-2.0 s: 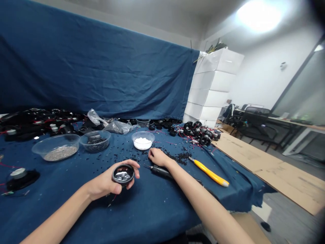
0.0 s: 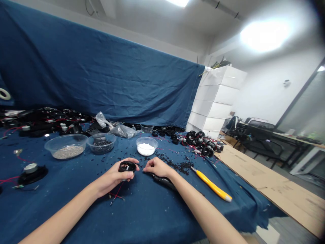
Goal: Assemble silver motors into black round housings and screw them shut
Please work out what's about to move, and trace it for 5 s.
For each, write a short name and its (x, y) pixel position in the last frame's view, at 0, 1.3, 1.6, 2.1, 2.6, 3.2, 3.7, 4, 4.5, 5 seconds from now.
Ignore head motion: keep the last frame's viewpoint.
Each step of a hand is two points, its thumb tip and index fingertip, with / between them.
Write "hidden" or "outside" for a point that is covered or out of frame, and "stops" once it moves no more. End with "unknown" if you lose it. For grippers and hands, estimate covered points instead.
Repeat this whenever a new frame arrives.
right hand: (144, 171)/(147, 173) (148, 170)/(144, 174) (149, 168)/(144, 174) (148, 169)/(144, 174) (148, 169)/(143, 173) (148, 170)/(143, 174) (149, 169)/(142, 173) (150, 169)/(142, 173) (149, 163)/(150, 163) (149, 168)/(151, 168)

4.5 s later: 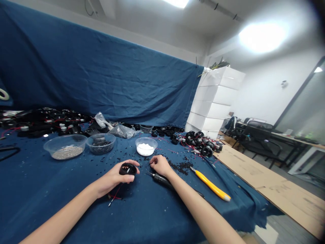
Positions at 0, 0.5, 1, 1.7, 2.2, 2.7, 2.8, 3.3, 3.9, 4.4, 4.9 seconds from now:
black round housing with silver motor and wires: (127, 169) (128, 170) (128, 170) (128, 170) (128, 171) (128, 172) (128, 172) (128, 172) (131, 174) (134, 178) (135, 190)
black electric screwdriver: (168, 184) (168, 184) (168, 184) (168, 184) (168, 184) (168, 184) (168, 184) (168, 184) (174, 185) (179, 186) (186, 207)
left hand: (135, 178)/(139, 166) (136, 178)/(139, 166) (136, 179)/(140, 167) (136, 179)/(140, 167) (136, 180)/(139, 167) (135, 181)/(139, 167) (136, 181)/(139, 168) (135, 181)/(139, 168) (138, 188)/(142, 166) (142, 185)/(143, 163) (147, 193)/(146, 169)
right hand: (148, 164)/(149, 164) (148, 168)/(150, 168) (148, 170)/(150, 170) (146, 164)/(146, 164) (148, 170)/(145, 166) (150, 171)/(145, 168) (150, 171)/(144, 168) (148, 169)/(144, 170) (181, 198)/(180, 186) (187, 198)/(186, 191) (201, 229)/(197, 205)

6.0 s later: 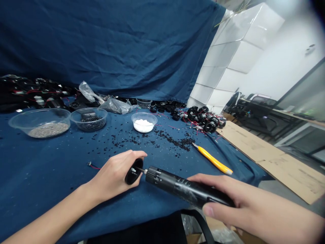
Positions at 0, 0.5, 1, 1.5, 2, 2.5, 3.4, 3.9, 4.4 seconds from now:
black round housing with silver motor and wires: (134, 171) (129, 160) (131, 164) (129, 165) (129, 165) (129, 165) hidden hidden hidden
black electric screwdriver: (188, 190) (193, 176) (191, 170) (202, 170) (210, 176) (220, 188) (209, 195) (208, 193) (206, 193)
left hand: (139, 170)/(147, 157) (136, 167)/(141, 147) (144, 172)/(143, 156) (160, 149)/(158, 148) (158, 146)/(156, 146) (155, 145)/(148, 150) (151, 157)/(141, 168) stops
right hand: (204, 207)/(188, 183) (202, 189)/(194, 167) (197, 180)/(192, 167) (207, 180)/(200, 168) (217, 189)/(207, 173) (240, 203)/(215, 177) (235, 218)/(205, 181) (231, 217)/(206, 181) (226, 218)/(204, 181)

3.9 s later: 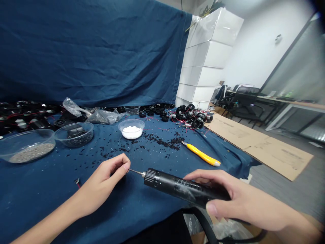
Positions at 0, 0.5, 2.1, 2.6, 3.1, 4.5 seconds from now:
black round housing with silver motor and wires: hidden hidden (121, 183) (119, 182) (117, 166) (124, 179)
black electric screwdriver: (185, 190) (185, 190) hidden (185, 210) (177, 173) (150, 152)
left hand: (131, 163)/(125, 175) (133, 163)/(126, 177) (127, 179)/(131, 172) (123, 180)/(128, 175) (129, 179)/(129, 164) (131, 184)/(130, 166)

